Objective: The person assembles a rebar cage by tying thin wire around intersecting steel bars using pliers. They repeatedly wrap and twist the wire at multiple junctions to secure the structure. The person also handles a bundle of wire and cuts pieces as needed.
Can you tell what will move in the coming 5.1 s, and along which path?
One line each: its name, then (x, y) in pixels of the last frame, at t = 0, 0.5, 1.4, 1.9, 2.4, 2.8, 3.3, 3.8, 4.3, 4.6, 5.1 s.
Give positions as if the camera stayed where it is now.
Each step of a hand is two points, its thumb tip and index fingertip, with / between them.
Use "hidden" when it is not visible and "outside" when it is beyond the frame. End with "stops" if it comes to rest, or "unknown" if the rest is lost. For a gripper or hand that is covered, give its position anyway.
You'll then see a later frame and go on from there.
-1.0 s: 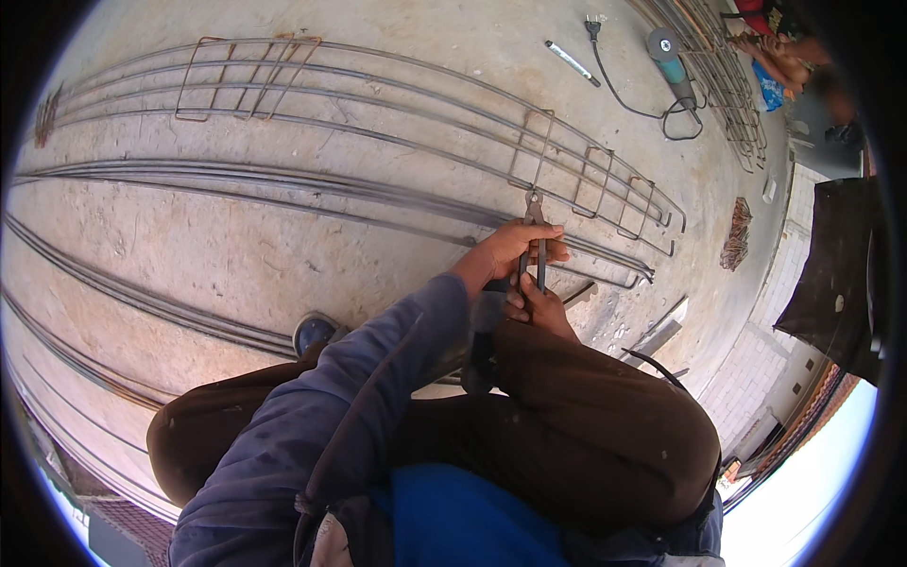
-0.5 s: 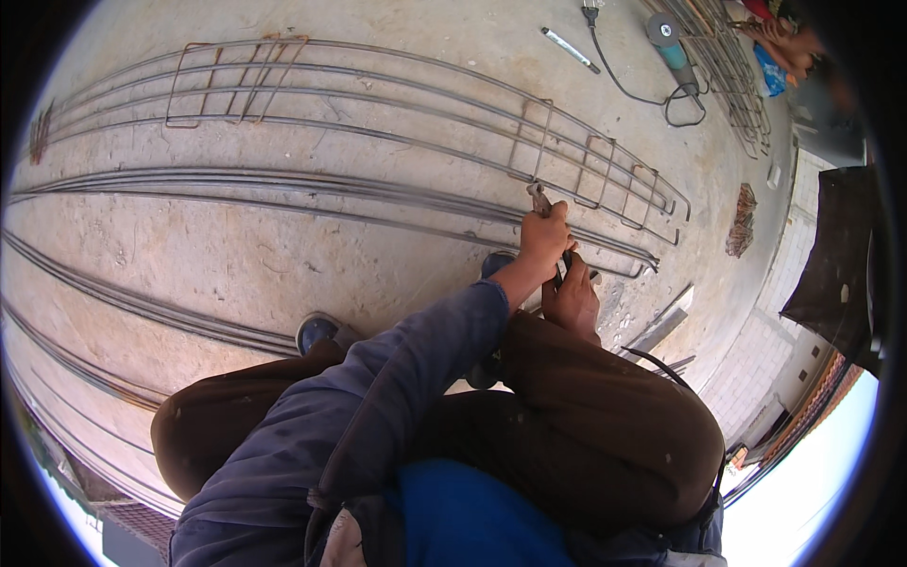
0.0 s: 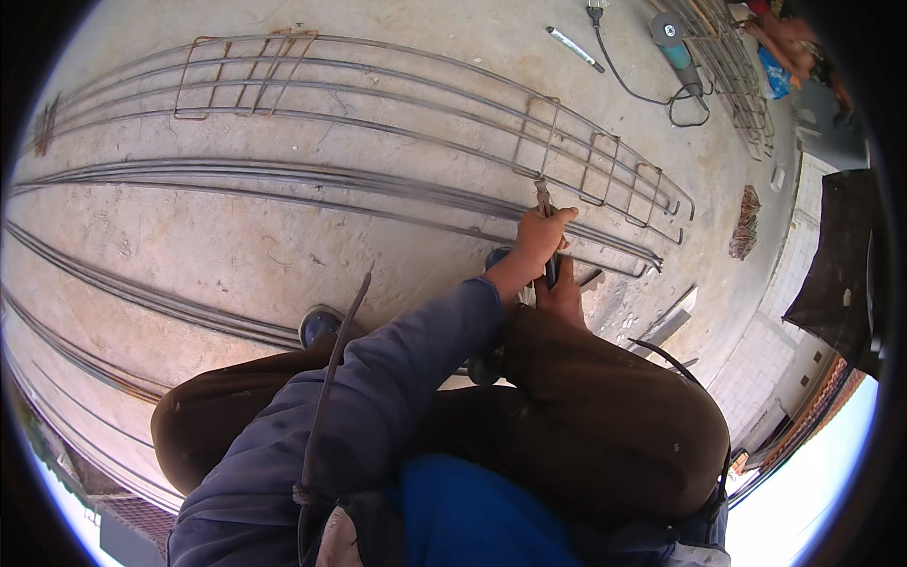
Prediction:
metal pliers: (548, 227) (553, 239) (547, 233) (496, 231) (484, 209) stops
left hand: (570, 209)/(566, 223) (573, 196)/(563, 219) (565, 228)/(552, 233) (475, 243)/(465, 258) (278, 40)/(264, 45) outside outside unknown
right hand: (535, 274)/(550, 265) (533, 289)/(550, 282) (525, 258)/(524, 282) (503, 264)/(493, 263) (504, 247)/(506, 213) (548, 296)/(557, 272) (552, 300)/(559, 275) (713, 204)/(727, 186) unknown

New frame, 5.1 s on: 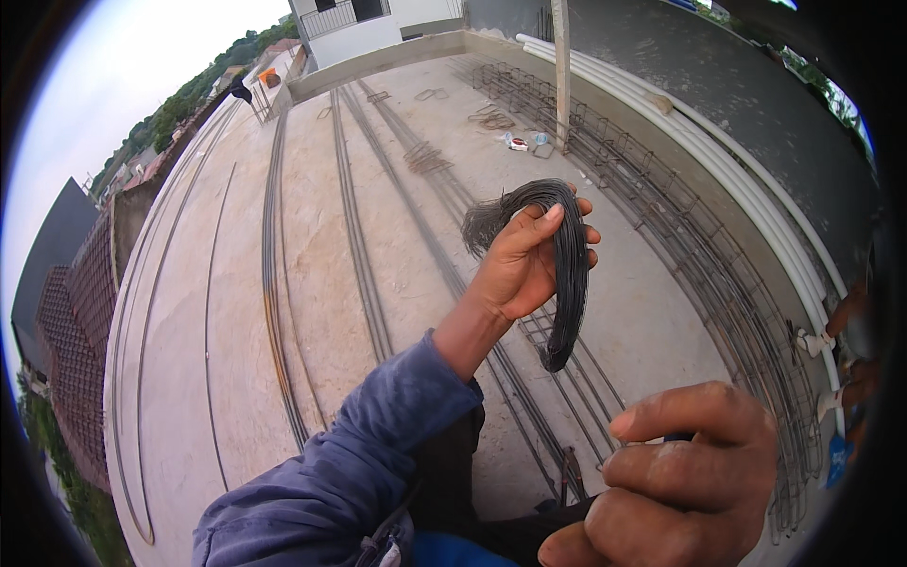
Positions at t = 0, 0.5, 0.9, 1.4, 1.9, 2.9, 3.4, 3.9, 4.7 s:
bundle of grey tie wire: (561, 210) (538, 190) (562, 209) (549, 211) (555, 224) (532, 239) (305, 234) (233, 398) (242, 421)
thin tie wire strand: hidden hidden hidden (600, 223) (591, 233) (747, 125) hidden hidden (486, 250)
left hand: (551, 203)/(574, 189) (559, 200)/(571, 179) (577, 224)/(590, 215) (570, 224)/(585, 214) (572, 232)/(584, 225) (595, 237)/(589, 246) (380, 203)/(366, 233) (260, 417)/(242, 406) (443, 72)/(471, 89)
right hand: (535, 555)/(606, 522) (531, 512)/(562, 489) (602, 222)/(604, 206) (603, 214)/(599, 212) (594, 229)/(594, 226) (825, 153)/(795, 137) unknown

